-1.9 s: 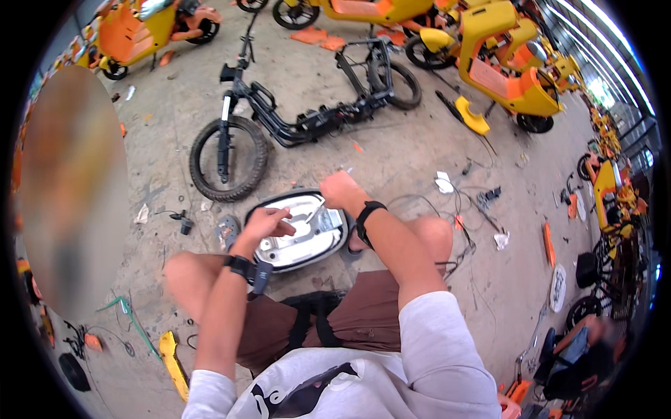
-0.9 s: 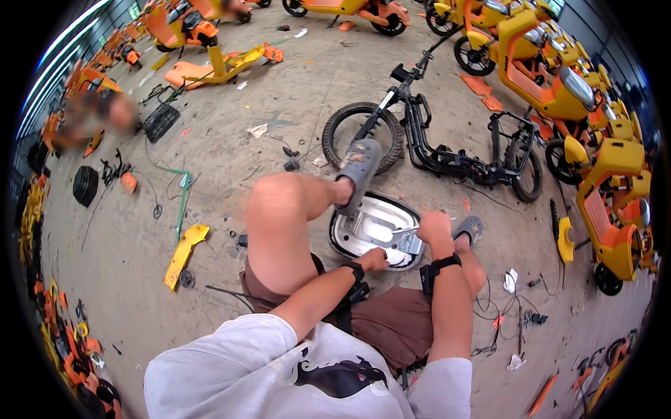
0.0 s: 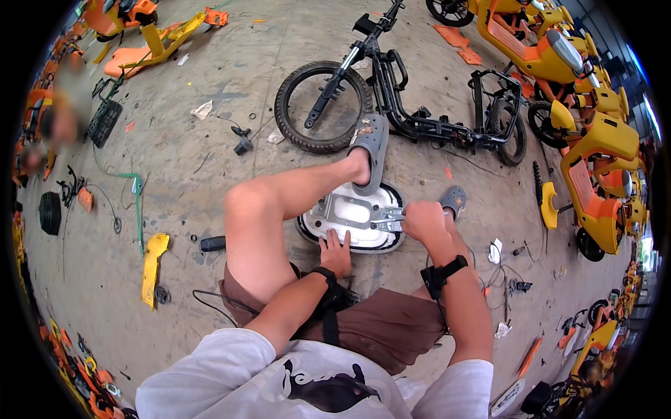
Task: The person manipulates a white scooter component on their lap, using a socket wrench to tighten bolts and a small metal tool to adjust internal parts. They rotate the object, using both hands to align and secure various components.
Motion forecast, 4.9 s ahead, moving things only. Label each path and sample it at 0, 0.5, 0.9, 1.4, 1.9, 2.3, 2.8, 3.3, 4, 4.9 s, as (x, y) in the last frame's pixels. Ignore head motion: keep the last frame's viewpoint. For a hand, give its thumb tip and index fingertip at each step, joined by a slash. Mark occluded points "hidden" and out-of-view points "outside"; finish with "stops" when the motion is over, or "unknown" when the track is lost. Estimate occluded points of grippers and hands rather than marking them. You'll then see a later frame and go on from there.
metal T-handle socket wrench: (409, 218) (405, 208) (394, 190) (404, 188) (402, 176) (407, 181) (419, 186) (417, 190) (423, 202) (422, 202)
scooter seat with white base and metal hinge: (351, 215) (354, 213) (342, 212) (344, 214) (342, 212) (342, 208) (341, 210) (338, 210) (351, 213) (351, 213)
left hand: (347, 259)/(346, 231) (356, 252)/(345, 232) (347, 246)/(335, 230) (348, 246)/(337, 230) (346, 246)/(338, 229) (346, 243)/(337, 226) (333, 245)/(336, 228) (340, 247)/(337, 231) (356, 252)/(348, 235) (357, 254)/(345, 238)
right hand: (409, 219)/(412, 219) (399, 211)/(400, 208) (394, 203)/(397, 197) (390, 196)/(396, 201) (393, 176)/(391, 177) (408, 169)/(401, 177) (422, 177)/(426, 174) (402, 180)/(398, 173) (426, 201)/(421, 189) (430, 205)/(421, 191)

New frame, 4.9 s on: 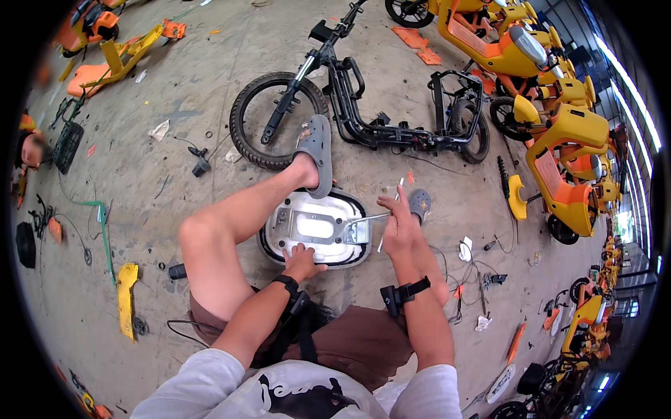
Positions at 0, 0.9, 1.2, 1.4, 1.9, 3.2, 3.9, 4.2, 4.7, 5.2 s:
metal T-handle socket wrench: (387, 215) (385, 211) (378, 208) (382, 215) (371, 207) (378, 206) (387, 202) stops
right hand: (395, 217)/(385, 204) (379, 213)/(387, 214) (372, 197)/(381, 204) (366, 218)/(380, 213) (364, 197)/(374, 197) (383, 175)/(371, 191) (393, 176)/(404, 164) (390, 174)/(388, 168) (400, 195)/(391, 169) (390, 200)/(395, 195)

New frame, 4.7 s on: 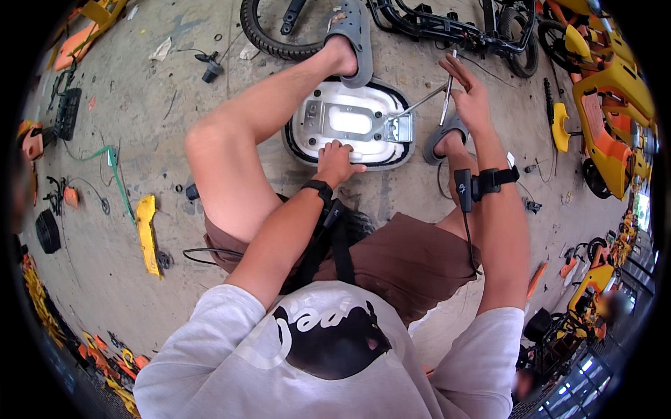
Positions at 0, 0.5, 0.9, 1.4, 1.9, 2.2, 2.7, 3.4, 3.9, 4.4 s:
metal T-handle socket wrench: (441, 90) (440, 94) (436, 102) (426, 87) (443, 111) (436, 111) (443, 100) (433, 102) (437, 95) (424, 111)
right hand: (454, 92)/(444, 60) (441, 97)/(447, 92) (430, 93)/(443, 99) (416, 81)/(430, 82) (447, 116)/(445, 113) (433, 113)/(438, 112) (438, 92)/(445, 99) (425, 89)/(434, 96) (428, 82)/(436, 97) (416, 111)/(422, 112)

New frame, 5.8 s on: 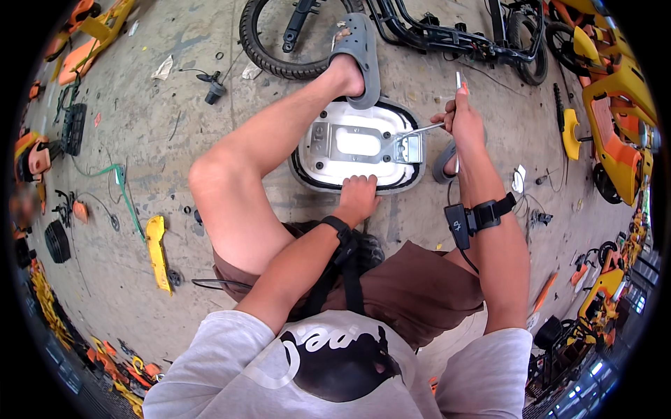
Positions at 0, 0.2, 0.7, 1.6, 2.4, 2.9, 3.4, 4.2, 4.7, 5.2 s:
metal T-handle socket wrench: (447, 124) (447, 125) (442, 129) (440, 110) (428, 121) (443, 127) (449, 138) (449, 153) (442, 156) (441, 159)
right hand: (464, 88)/(445, 110) (473, 95)/(450, 107) (458, 101)/(456, 88) (442, 117)/(440, 108) (425, 115)/(434, 113) (442, 126)/(448, 125) (453, 137)/(454, 133) (451, 153)/(456, 150) (445, 157)/(451, 156) (443, 164)/(446, 161)

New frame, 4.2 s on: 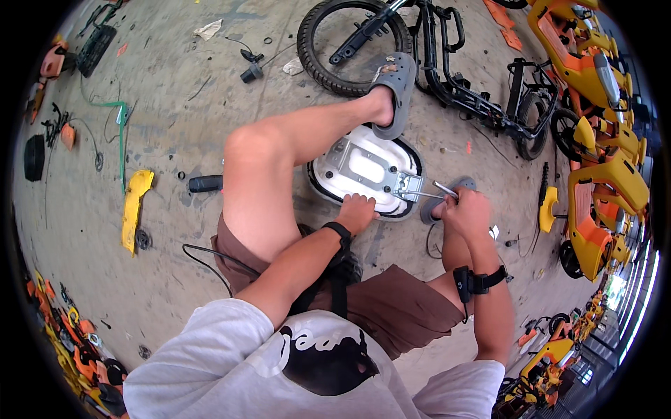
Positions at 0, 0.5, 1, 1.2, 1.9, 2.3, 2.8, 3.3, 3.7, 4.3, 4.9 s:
metal T-handle socket wrench: (448, 197) (442, 198) (442, 200) (442, 200) (444, 200) (445, 186) (440, 162) (442, 159) (456, 188) (449, 203) (444, 187)
right hand: (450, 198)/(454, 196) (444, 199)/(449, 200) (442, 204)/(445, 203) (446, 206)/(446, 204) (448, 204)/(448, 202) (443, 190)/(446, 187) (438, 189)/(439, 160) (449, 189)/(443, 165) (447, 177)/(454, 162) (454, 180)/(457, 170) (458, 161)/(455, 179)

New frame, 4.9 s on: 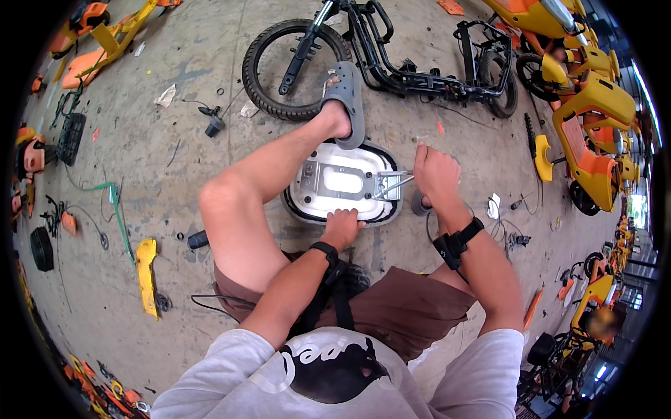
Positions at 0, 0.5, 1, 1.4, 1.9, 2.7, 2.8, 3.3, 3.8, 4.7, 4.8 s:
metal T-handle socket wrench: (415, 175) (403, 175) (413, 173) (416, 180) (419, 175) (410, 168) (420, 170) (405, 165) (410, 163) (407, 176) (407, 178)
left hand: (364, 223)/(353, 217) (365, 223)/(355, 218) (364, 224)/(354, 218) (363, 223)/(351, 217) (358, 222)/(347, 217) (355, 220)/(342, 217) (355, 220)/(343, 217) (353, 220)/(341, 217) (352, 214)/(341, 211) (403, 213)/(402, 175) (401, 211)/(402, 176)
right hand: (420, 145)/(425, 164) (395, 167)/(404, 167) (418, 145)/(409, 145) (419, 168)/(409, 148) (420, 181)/(401, 167) (402, 161)/(406, 163) (408, 154)/(411, 163) (398, 143)/(391, 149) (412, 150)/(422, 124) (410, 159)/(399, 140) (410, 160)/(398, 142)

